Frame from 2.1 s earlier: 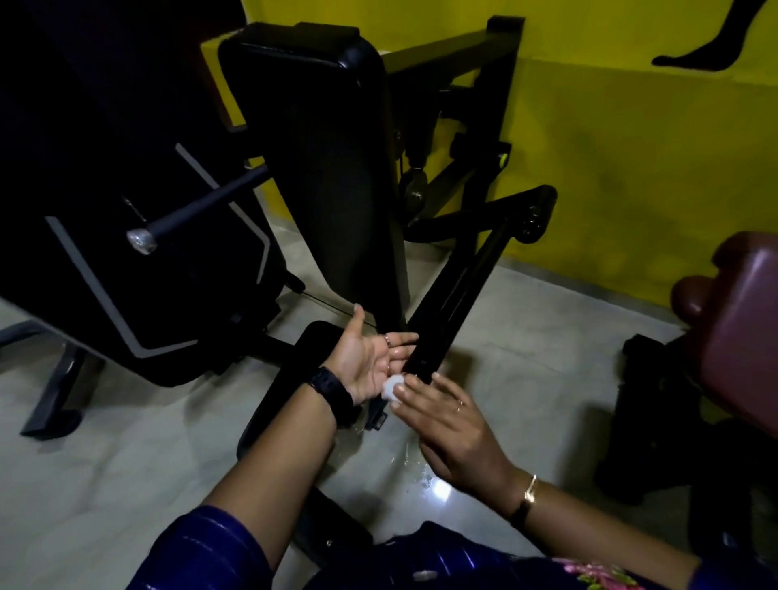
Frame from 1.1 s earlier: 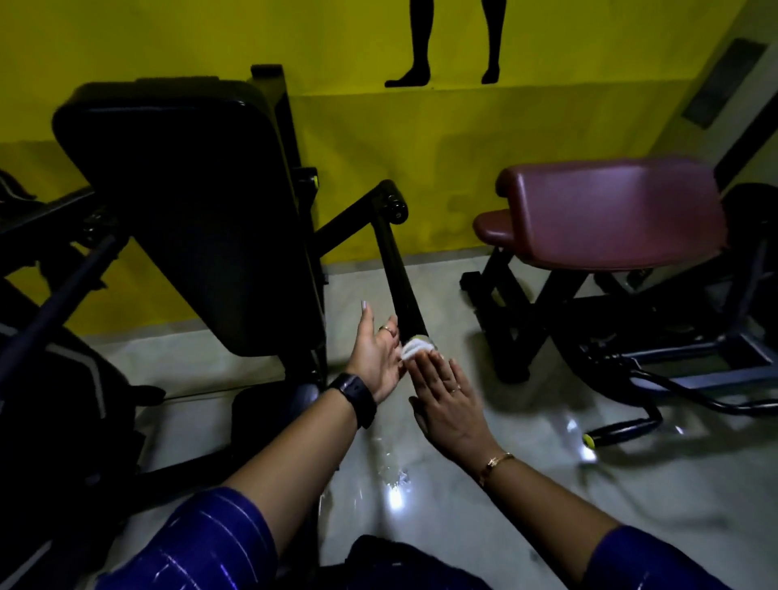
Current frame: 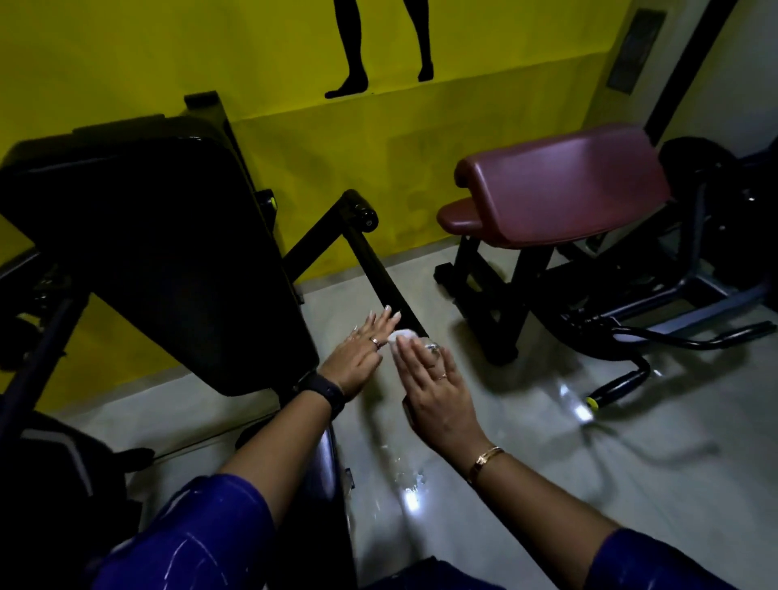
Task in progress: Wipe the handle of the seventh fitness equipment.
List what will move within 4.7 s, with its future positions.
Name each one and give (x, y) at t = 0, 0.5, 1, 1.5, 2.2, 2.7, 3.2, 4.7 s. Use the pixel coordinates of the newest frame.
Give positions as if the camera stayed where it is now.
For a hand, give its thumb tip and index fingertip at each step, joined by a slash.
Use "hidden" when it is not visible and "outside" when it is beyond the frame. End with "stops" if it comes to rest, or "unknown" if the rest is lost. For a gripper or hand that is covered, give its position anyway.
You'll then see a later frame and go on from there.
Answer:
white wet wipe: (401, 336) (396, 325) (399, 316) (401, 310) (405, 302) (387, 292) (371, 284) (376, 292)
left hand: (378, 354)/(389, 309) (369, 347)/(394, 308) (371, 334)/(400, 291) (384, 326)/(407, 279) (382, 318)/(399, 285) (372, 286)/(393, 261) (375, 282)/(397, 261) (374, 271)/(384, 250)
right hand: (417, 387)/(400, 341) (408, 359)/(407, 325) (405, 347)/(408, 315) (407, 338)/(412, 317) (400, 323)/(409, 289) (380, 312)/(395, 289) (370, 315)/(375, 295) (387, 309)/(391, 285)

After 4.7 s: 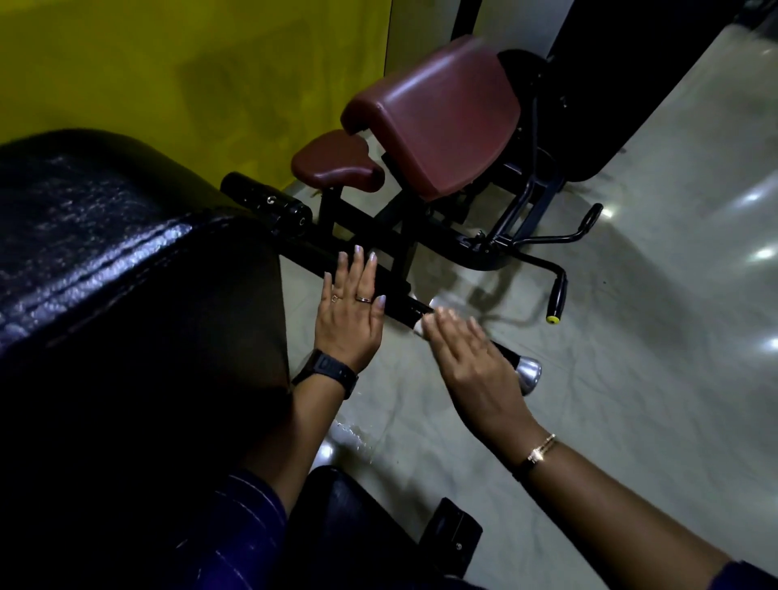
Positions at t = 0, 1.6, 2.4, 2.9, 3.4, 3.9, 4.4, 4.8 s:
white wet wipe: (421, 326) hidden hidden hidden hidden (340, 287) (363, 294) (401, 321)
left hand: (378, 293)/(367, 258) (296, 255)/(276, 254) unknown
right hand: (458, 345)/(436, 310) (337, 284)/(306, 266) unknown

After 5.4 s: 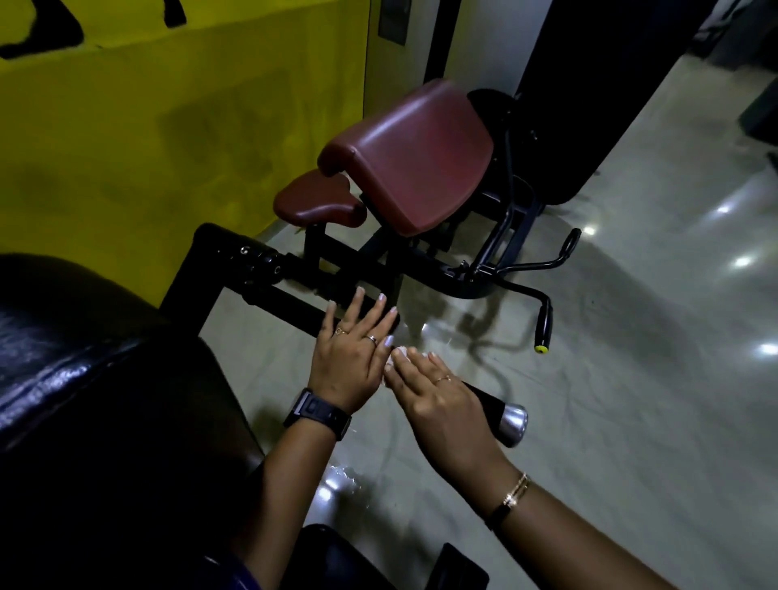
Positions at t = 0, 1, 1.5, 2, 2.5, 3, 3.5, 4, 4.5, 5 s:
white wet wipe: (390, 362) (422, 386) (442, 394) (464, 407) (483, 413) (492, 416) (527, 420) (518, 405) (504, 416) (516, 444)
left hand: (388, 329)/(390, 309) (392, 341)/(396, 315) (395, 340)/(395, 318) (414, 356)/(415, 328) (443, 368)/(440, 334) (477, 392)/(472, 354) (493, 392)/(480, 347) (483, 392)/(475, 357) stops
right hand: (414, 386)/(394, 362) (443, 405)/(422, 391) (463, 422)/(440, 400) (491, 433)/(463, 416) (511, 422)/(488, 418) (516, 455)/(497, 415) (503, 423)/(515, 398) (496, 438)/(524, 386) (488, 468)/(519, 411) (490, 441)/(503, 425)

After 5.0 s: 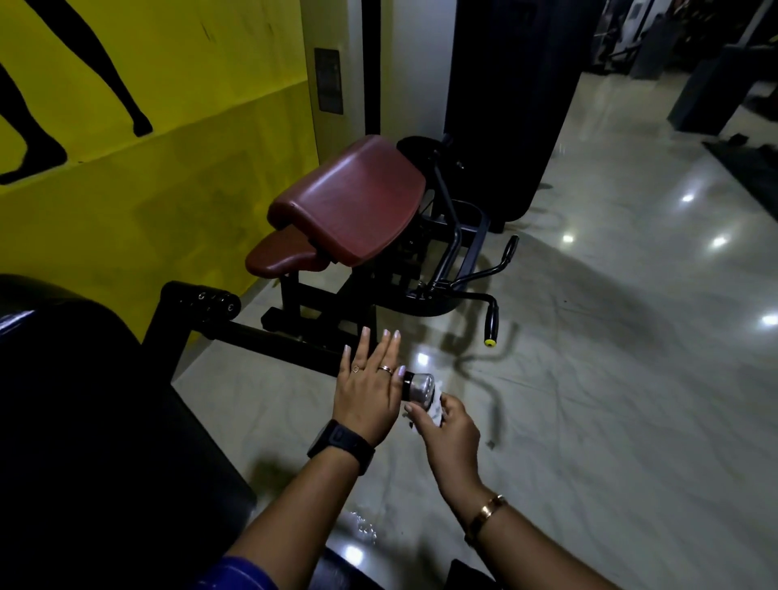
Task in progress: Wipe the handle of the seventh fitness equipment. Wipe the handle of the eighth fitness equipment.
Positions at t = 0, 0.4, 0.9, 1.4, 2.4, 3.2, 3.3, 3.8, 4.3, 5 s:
white wet wipe: (433, 408) (434, 381) (400, 392) (384, 390) (356, 437) outside outside outside outside hidden
left hand: (398, 367)/(393, 342) (399, 370)/(396, 342) (361, 364)/(364, 332) (352, 355)/(364, 337) (329, 442)/(349, 448) outside outside outside unknown
right hand: (410, 408)/(421, 395) (415, 393)/(421, 364) (419, 408)/(404, 384) (407, 399)/(383, 389) (372, 449)/(354, 416) outside outside outside outside unknown

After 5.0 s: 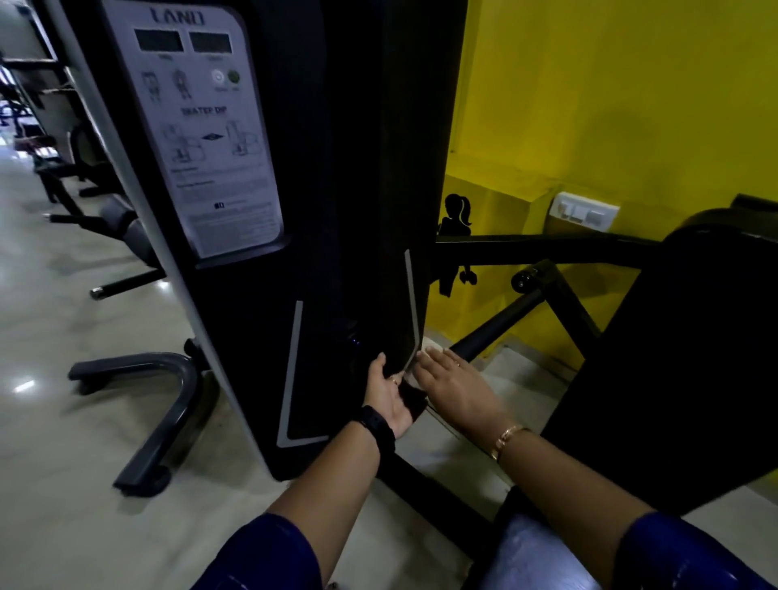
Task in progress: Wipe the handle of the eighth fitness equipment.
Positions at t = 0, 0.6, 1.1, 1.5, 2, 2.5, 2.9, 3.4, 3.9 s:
white wet wipe: (423, 355) hidden hidden hidden hidden hidden hidden hidden (483, 333)
left hand: (387, 353)/(420, 363) (397, 347)/(436, 359) (394, 340)/(432, 355) (396, 338)/(428, 355) (399, 337)/(433, 356) (433, 352)/(437, 350) (457, 374)/(436, 319) (457, 378)/(443, 321) (457, 371)/(448, 321)
right hand: (434, 390)/(415, 370) (428, 385)/(415, 370) (430, 396)/(416, 376) (418, 396)/(410, 379) (415, 382)/(413, 356) (464, 382)/(452, 340) (463, 377)/(459, 337) (477, 368)/(474, 334) (484, 348)/(485, 331)

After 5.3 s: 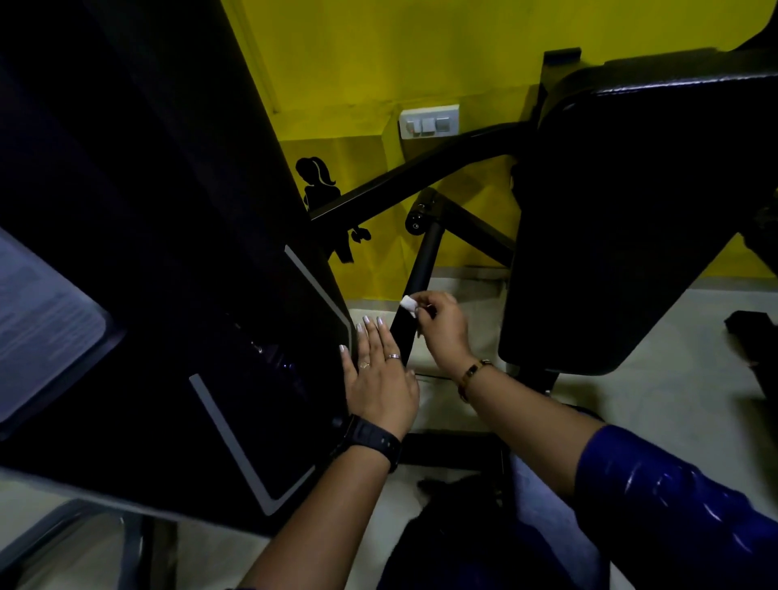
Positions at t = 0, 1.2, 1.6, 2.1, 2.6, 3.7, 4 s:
white wet wipe: (408, 304) (416, 277) (421, 258) (423, 244) (422, 242) (425, 240) (413, 278)
left hand: (409, 358)/(370, 315) (428, 343)/(403, 289) (449, 317)/(424, 271) (449, 310)/(426, 266) (447, 308)/(426, 261) (442, 312)/(422, 263) (439, 344)/(407, 284)
right hand: (419, 309)/(412, 301) (430, 289)/(417, 274) (437, 267)/(425, 256) (435, 252)/(423, 243) (435, 252)/(423, 243) (437, 251)/(425, 245) (432, 290)/(413, 277)

